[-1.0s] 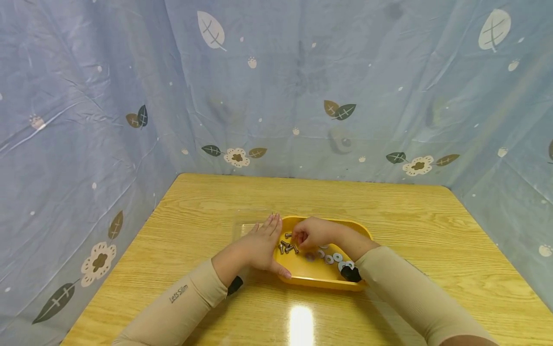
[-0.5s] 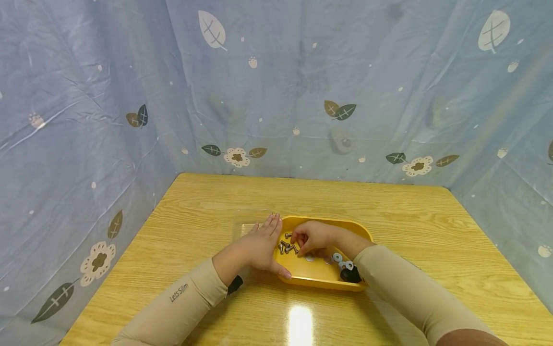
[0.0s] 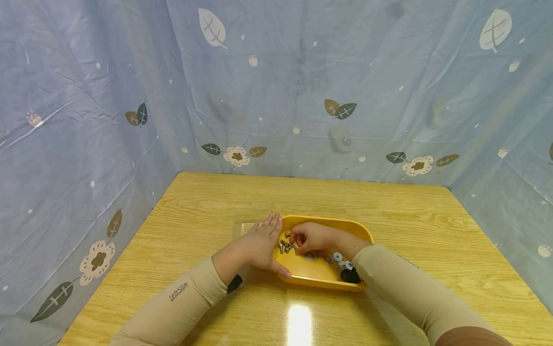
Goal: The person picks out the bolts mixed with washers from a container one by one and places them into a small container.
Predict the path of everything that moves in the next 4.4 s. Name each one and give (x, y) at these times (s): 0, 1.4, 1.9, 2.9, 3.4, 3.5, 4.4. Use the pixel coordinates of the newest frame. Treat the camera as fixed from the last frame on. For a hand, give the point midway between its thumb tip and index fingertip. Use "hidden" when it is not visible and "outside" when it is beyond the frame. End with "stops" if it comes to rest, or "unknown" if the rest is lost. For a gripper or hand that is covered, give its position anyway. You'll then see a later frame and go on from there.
small silver bolt: (296, 246) (302, 211) (304, 207) (300, 206) (286, 207) (280, 209) (257, 221)
left hand: (288, 247) (288, 247) (279, 235) (247, 230) stops
right hand: (296, 251) (303, 215) (305, 210) (301, 209) (286, 211) (280, 213) (256, 223)

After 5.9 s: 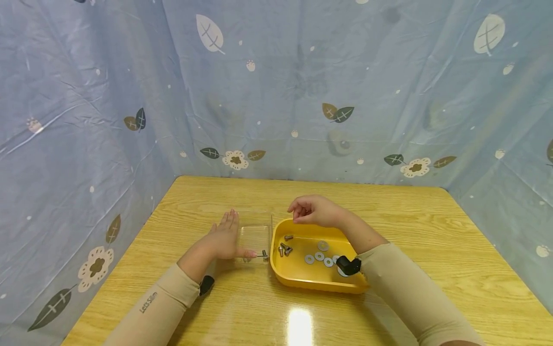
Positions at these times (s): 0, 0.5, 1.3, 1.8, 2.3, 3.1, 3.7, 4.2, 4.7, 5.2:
small silver bolt: (283, 246) (283, 246) (283, 246) (283, 246) (283, 246) (283, 246) (284, 245) (285, 244) (286, 244) (290, 223)
left hand: (247, 233) (251, 232) (284, 245) unknown
right hand: (292, 219) (296, 220) (300, 221) (300, 222) (294, 233) (286, 247) (285, 246) (286, 247) (288, 246) (291, 226)

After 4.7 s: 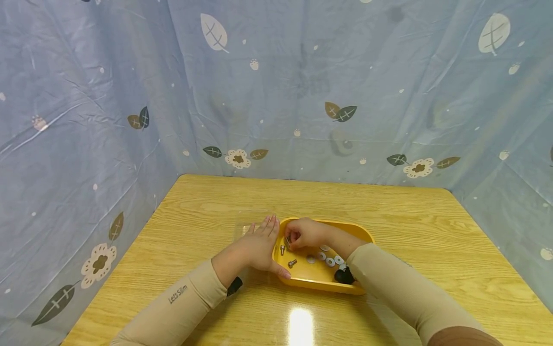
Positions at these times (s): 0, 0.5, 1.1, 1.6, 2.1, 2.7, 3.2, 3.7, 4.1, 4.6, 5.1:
small silver bolt: (288, 243) (292, 222) (296, 217) (297, 213) (296, 214) (293, 213) (278, 207) (258, 211) (255, 218) (251, 231) (251, 231)
right hand: (290, 246) (293, 225) (298, 220) (298, 217) (298, 218) (296, 216) (280, 210) (260, 214) (257, 220) (257, 219) (270, 221)

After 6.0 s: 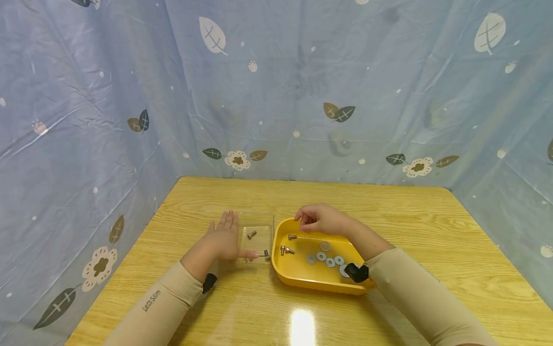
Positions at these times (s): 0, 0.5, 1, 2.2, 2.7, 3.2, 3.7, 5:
small silver bolt: (292, 237) (292, 237) (292, 237) (292, 237) (294, 242) (296, 242) (297, 241) (296, 219)
left hand: (248, 234) (279, 244) unknown
right hand: (299, 227) (297, 232) (300, 240) (293, 244) (295, 246) (296, 247) (298, 247) (298, 224)

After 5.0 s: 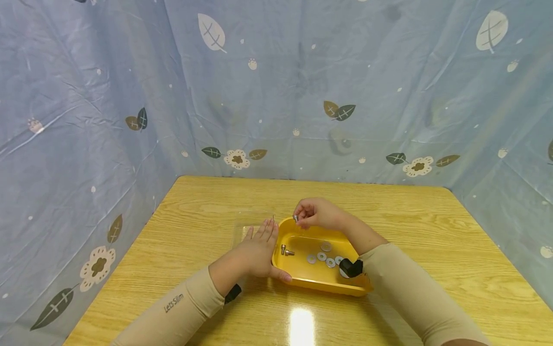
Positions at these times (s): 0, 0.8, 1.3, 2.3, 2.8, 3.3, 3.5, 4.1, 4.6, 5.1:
small silver bolt: (296, 218) (301, 207) (304, 205) (307, 205) (304, 202) (296, 198) (288, 197) (259, 209) (254, 215) (252, 246)
left hand: (286, 251) (285, 248) (261, 228) (246, 228) (245, 230) (246, 236) stops
right hand: (297, 223) (303, 211) (307, 209) (308, 208) (305, 205) (298, 201) (289, 200) (260, 213) (255, 219) (256, 221)

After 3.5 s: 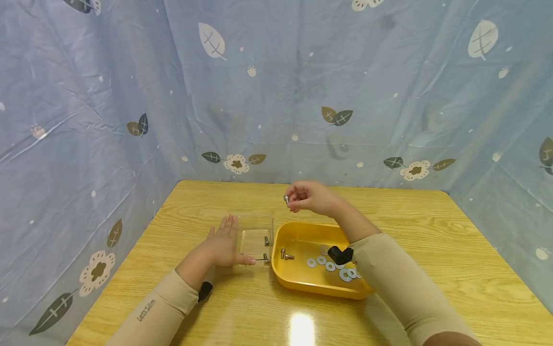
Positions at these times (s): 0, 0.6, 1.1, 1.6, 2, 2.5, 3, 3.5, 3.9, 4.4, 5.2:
small silver bolt: (287, 200) (259, 212) (254, 218) (252, 249) (252, 249) (252, 249) (252, 249) (252, 249) hidden hidden hidden
right hand: (288, 204) (259, 216) (255, 223) (256, 224) (263, 219) (286, 216) (308, 220) (315, 223) (308, 227) (299, 236) (292, 257)

